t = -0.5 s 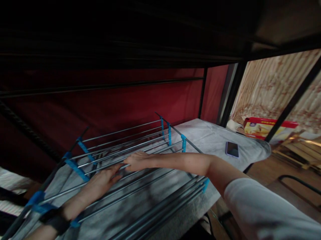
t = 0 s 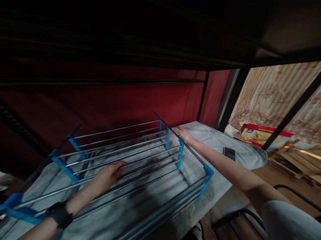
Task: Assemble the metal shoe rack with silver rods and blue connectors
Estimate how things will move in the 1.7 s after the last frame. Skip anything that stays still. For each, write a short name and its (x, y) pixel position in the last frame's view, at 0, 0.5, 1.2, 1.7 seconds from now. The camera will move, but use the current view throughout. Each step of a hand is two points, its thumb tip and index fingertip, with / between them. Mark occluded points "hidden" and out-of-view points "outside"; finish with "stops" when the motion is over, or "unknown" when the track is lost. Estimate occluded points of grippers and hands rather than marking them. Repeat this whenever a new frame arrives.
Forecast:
left hand: (125, 168)/(128, 168) (138, 162)/(141, 162) (146, 159)/(150, 158) (145, 159)/(150, 158)
right hand: (173, 130)/(171, 133) (176, 135)/(172, 140) stops

